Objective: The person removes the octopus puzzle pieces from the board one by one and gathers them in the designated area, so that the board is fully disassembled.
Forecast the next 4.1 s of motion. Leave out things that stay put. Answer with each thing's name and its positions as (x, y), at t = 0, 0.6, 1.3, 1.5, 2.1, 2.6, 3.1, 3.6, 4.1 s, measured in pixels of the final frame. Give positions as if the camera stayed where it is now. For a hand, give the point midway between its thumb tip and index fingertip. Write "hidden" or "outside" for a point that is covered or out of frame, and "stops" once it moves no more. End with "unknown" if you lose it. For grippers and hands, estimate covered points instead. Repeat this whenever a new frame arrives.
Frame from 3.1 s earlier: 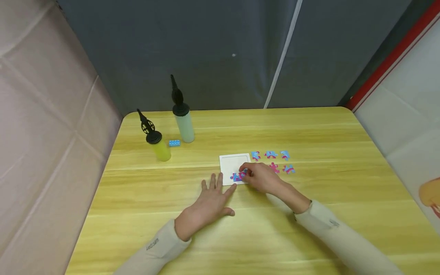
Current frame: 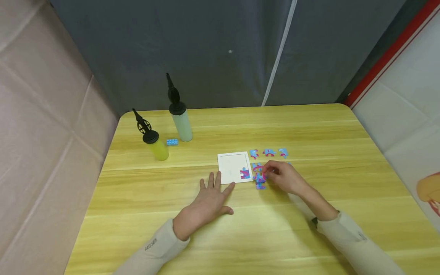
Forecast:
blue and pink edge puzzle piece: (259, 178) (265, 179) (273, 182) (274, 182) (275, 184) (275, 185) (275, 185) hidden hidden
right hand: (266, 176) (270, 178) (279, 178) (280, 180) (280, 181) (279, 182) (273, 179) (260, 174) unknown

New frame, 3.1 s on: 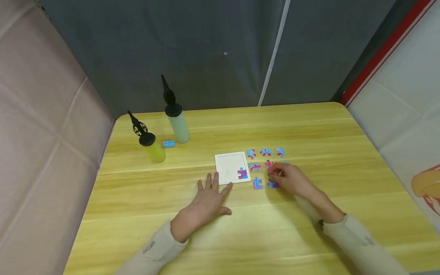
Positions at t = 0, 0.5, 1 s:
right hand: (271, 178) (258, 174) unknown

